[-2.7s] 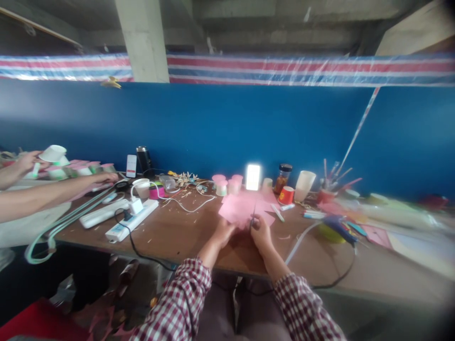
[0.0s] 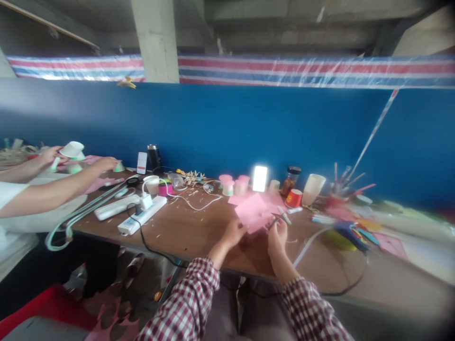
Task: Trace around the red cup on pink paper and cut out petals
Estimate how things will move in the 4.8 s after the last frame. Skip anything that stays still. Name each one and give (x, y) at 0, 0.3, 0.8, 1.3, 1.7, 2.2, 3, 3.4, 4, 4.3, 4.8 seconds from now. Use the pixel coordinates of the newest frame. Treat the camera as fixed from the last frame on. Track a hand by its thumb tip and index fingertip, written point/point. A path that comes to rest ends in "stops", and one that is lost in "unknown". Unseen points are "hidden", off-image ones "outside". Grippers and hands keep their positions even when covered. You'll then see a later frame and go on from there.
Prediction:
pink paper sheet: (253, 212) (250, 211) (251, 211) (249, 211) (244, 208) (235, 202) (225, 199) (220, 199) (228, 199) (230, 198) (236, 202)
scissors: (275, 219) (274, 220) (272, 220) (271, 220) (269, 220) (260, 218) (251, 221) stops
left hand: (249, 225)/(248, 230) (247, 224)/(247, 227) (247, 224)/(247, 228) (247, 224)/(247, 227) (245, 220)/(244, 223) (240, 214)/(238, 218) (234, 211)/(232, 213) (230, 209)/(229, 212) (234, 210)/(231, 213) (236, 211)/(234, 214) (239, 214)/(237, 218)
right hand: (273, 217)/(273, 216) (270, 217)/(272, 217) (267, 218)/(270, 216) (267, 218)/(269, 216) (265, 217)/(268, 216) (256, 220)/(257, 218) (246, 230)/(248, 221) stops

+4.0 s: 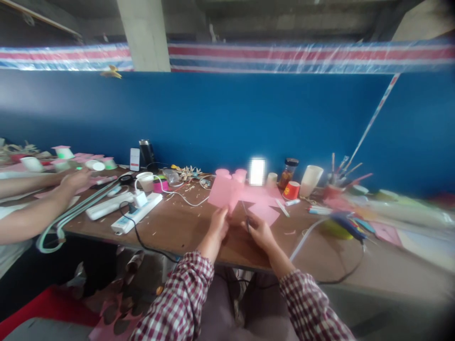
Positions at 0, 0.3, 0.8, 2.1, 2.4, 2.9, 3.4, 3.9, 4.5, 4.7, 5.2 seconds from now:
pink paper sheet: (224, 193) (227, 193) (233, 196) (235, 198) (236, 199) (236, 199) (239, 202) (240, 202) (237, 205) stops
left hand: (231, 205)/(228, 208) (233, 206)/(231, 209) (236, 208)/(234, 212) (239, 210)/(239, 213) (240, 210)/(241, 211) (240, 211)/(240, 214) (241, 213)/(241, 213) (242, 211)/(240, 208) (237, 205)/(237, 204) (236, 207)/(235, 203) (236, 207)/(234, 202)

